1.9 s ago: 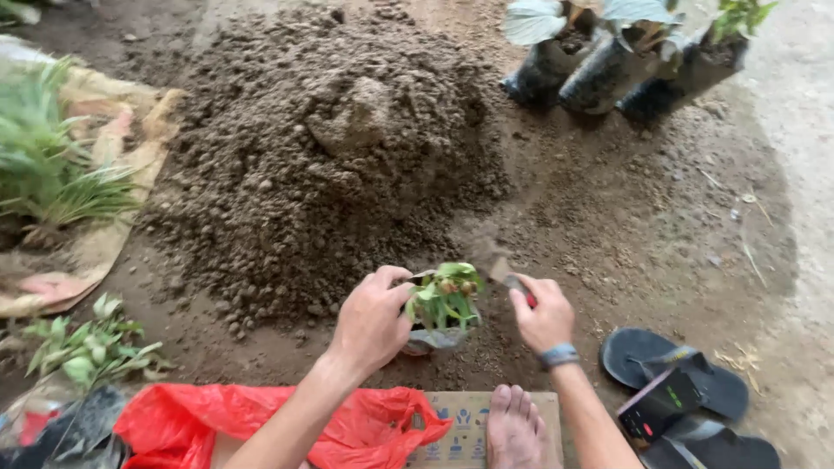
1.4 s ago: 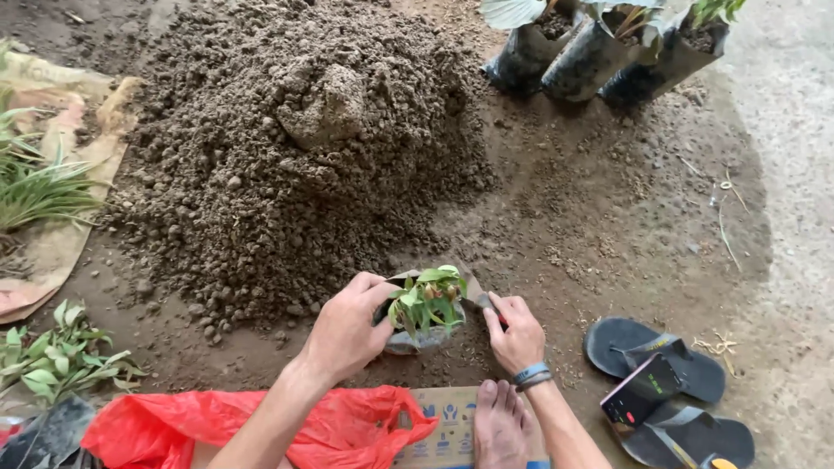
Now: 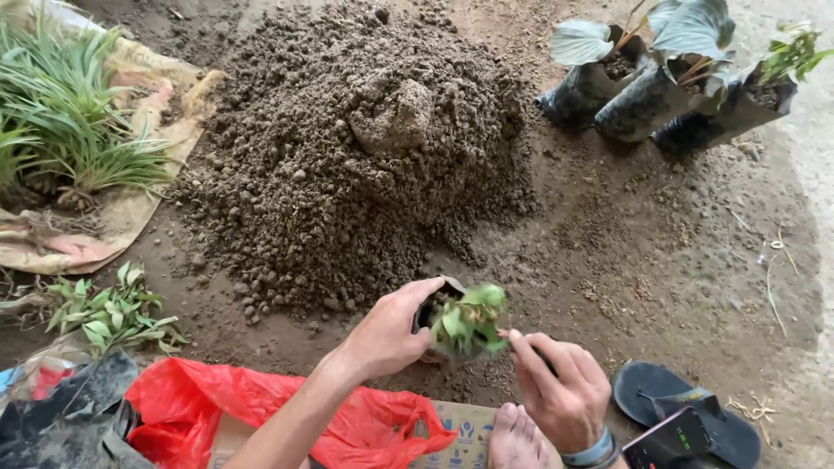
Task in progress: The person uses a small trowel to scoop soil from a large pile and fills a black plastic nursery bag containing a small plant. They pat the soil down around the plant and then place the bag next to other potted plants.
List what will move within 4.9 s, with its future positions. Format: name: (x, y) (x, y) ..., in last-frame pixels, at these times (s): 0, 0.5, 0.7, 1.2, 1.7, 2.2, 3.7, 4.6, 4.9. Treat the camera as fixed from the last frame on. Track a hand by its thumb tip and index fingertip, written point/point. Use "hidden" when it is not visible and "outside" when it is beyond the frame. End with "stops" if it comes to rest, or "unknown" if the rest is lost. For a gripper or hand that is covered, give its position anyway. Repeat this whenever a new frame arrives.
small trowel with red and black handle: (511, 337) (522, 344) (532, 329) (509, 287) (469, 260) (525, 312) (518, 351) (511, 197) (467, 201)
left hand: (430, 325)/(443, 278) (434, 327)/(429, 332) (439, 333)/(427, 333) (434, 320)/(431, 322) (400, 292)/(390, 297) (423, 309)/(408, 250) (450, 323)/(444, 300) (413, 318)/(413, 300) (408, 314)/(409, 299)
right hand: (513, 351)/(515, 333) (540, 362)/(542, 340) (544, 350)/(551, 320) (522, 304)/(523, 292) (478, 275)/(480, 261) (535, 327)/(534, 304) (533, 368)/(534, 342) (539, 198)/(534, 198) (485, 206)/(479, 210)

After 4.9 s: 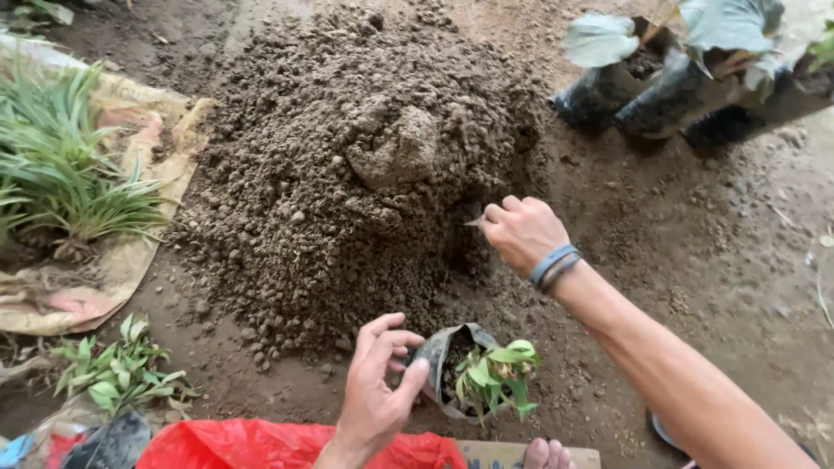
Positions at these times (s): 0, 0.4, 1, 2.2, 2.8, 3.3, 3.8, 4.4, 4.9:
small trowel with red and black handle: (478, 223) (512, 266) (537, 194) hidden hidden (576, 267) (515, 285) (551, 326) (548, 393)
left hand: (423, 364)/(423, 344) (417, 367)/(417, 348) (420, 361)/(421, 345) (416, 357)/(419, 343) (412, 354)/(416, 344) (403, 350)/(407, 332) (419, 354)/(424, 341) (452, 375)/(454, 356) (444, 367)/(463, 328)
right hand: (499, 228)/(493, 232) (538, 279)/(527, 272) (542, 211)/(553, 216) (501, 248)/(505, 257) (520, 235)/(519, 244) (599, 276)/(590, 269) (524, 296)/(524, 286) (568, 348)/(563, 330) (559, 414)/(556, 388)

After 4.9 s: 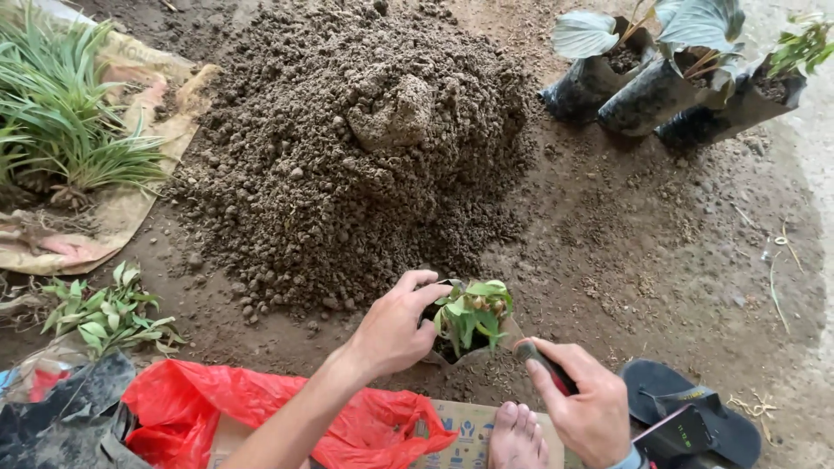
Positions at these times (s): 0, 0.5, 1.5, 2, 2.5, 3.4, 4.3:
small trowel with red and black handle: (521, 345) (520, 352) (488, 265) (506, 285) (510, 337) (520, 359) (517, 268)
left hand: (427, 320)/(447, 288) (440, 319)/(446, 310) (428, 314)/(443, 306) (420, 324)/(438, 287) (419, 321)/(441, 282) (427, 322)/(437, 312) (442, 320)/(432, 317)
right hand: (530, 364)/(529, 342) (522, 372)/(534, 353) (495, 274)/(495, 272) (515, 296)/(512, 290) (513, 351)/(518, 331) (532, 373)/(538, 359) (527, 281)/(527, 283)

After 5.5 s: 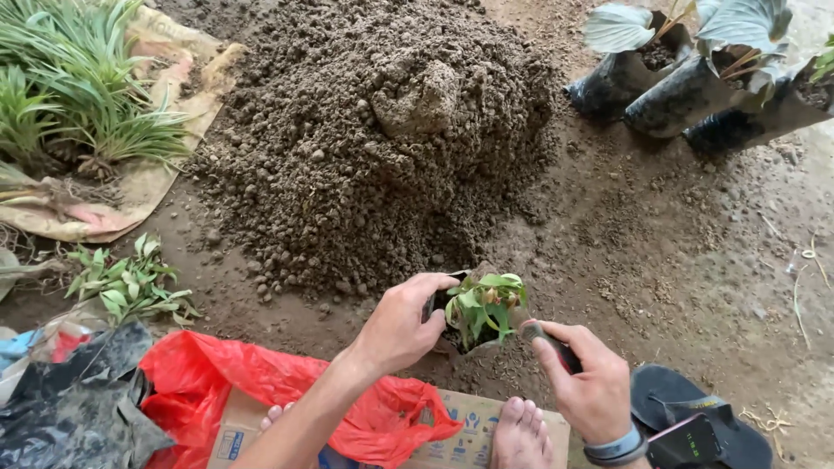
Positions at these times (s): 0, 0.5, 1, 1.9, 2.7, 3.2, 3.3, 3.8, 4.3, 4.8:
small trowel with red and black handle: (526, 327) (533, 341) (549, 345) (536, 333) (493, 258) (507, 263) (520, 274) (531, 337) (544, 350) (532, 343)
left hand: (436, 310)/(456, 280) (454, 321)/(463, 287) (458, 323)/(460, 300) (453, 311)/(455, 292) (447, 309)/(450, 296) (442, 311)/(453, 296) (441, 310)/(454, 290) (446, 304)/(454, 284) (478, 315)/(463, 276) (449, 309)/(452, 278)
right hand: (537, 343)/(537, 325) (542, 362)/(550, 345) (563, 366)/(567, 353) (546, 352)/(550, 338) (501, 270)/(499, 269) (516, 274)/(513, 270) (530, 287)/(526, 282) (536, 358)/(544, 339) (554, 369)/(562, 356) (541, 360)/(547, 346)

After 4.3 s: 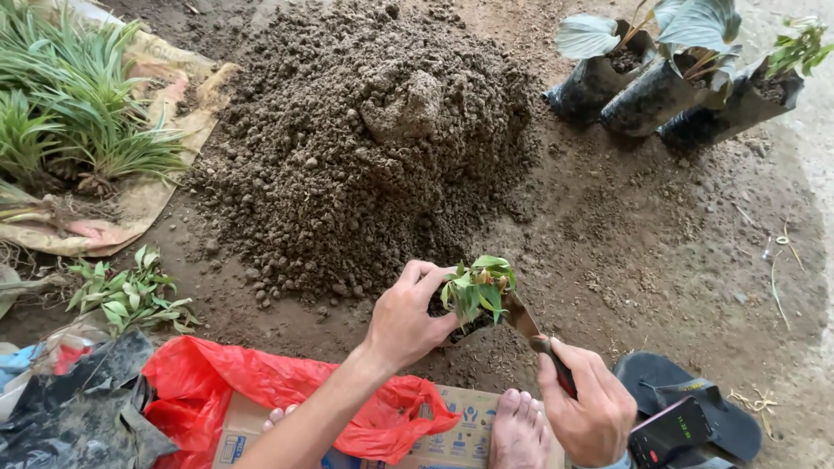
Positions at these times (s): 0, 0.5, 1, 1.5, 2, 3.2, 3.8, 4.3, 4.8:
small trowel with red and black handle: (533, 336) (522, 331) (531, 321) (537, 304) (510, 286) (476, 251) (526, 307) (518, 327) (529, 339)
left hand: (469, 307)/(454, 272) (442, 304)/(444, 275) (436, 296)/(443, 276) (449, 304)/(453, 284) (465, 313)/(464, 288) (430, 305)/(442, 289) (436, 293)/(443, 280) (434, 298)/(447, 271) (442, 307)/(444, 274)
right hand: (544, 354)/(550, 341) (531, 346)/(536, 333) (539, 338)/(546, 324) (551, 324)/(555, 309) (520, 293)/(518, 294) (487, 261)/(484, 262) (538, 324)/(540, 313) (524, 346)/(535, 335) (537, 358)/(532, 341)

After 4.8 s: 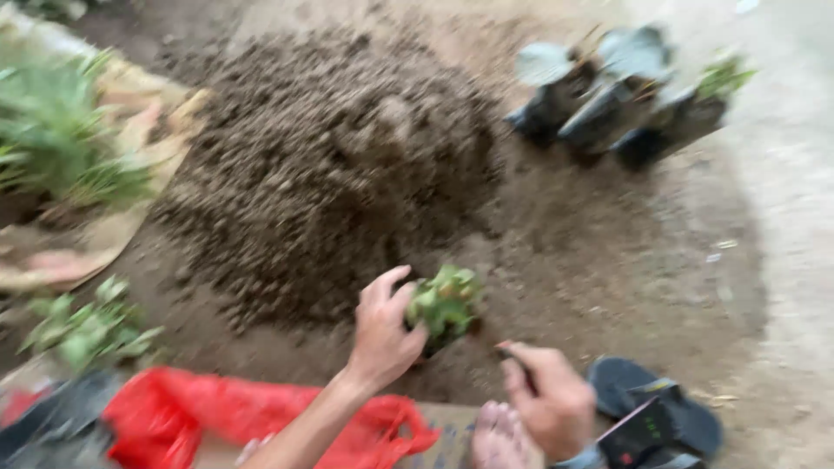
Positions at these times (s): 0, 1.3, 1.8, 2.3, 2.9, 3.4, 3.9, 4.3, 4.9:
small trowel with red and black handle: (503, 347) (505, 338) (510, 353) (499, 348) (493, 356) (501, 356) (483, 367) (493, 359) (502, 348)
left hand: (419, 321)/(420, 288) (407, 307)/(409, 296) (429, 330)/(425, 287) (401, 310)/(414, 295) (453, 318)/(433, 290) (441, 314)/(430, 295) (445, 316)/(429, 295) (428, 316)/(426, 297) (419, 329)/(417, 303)
right hand: (512, 365)/(506, 348) (520, 350)/(515, 342) (527, 370)/(528, 356) (514, 368)/(516, 353) (510, 375)/(508, 362) (520, 373)/(519, 363) (499, 384)/(499, 371) (509, 377)/(508, 366) (517, 368)/(513, 353)

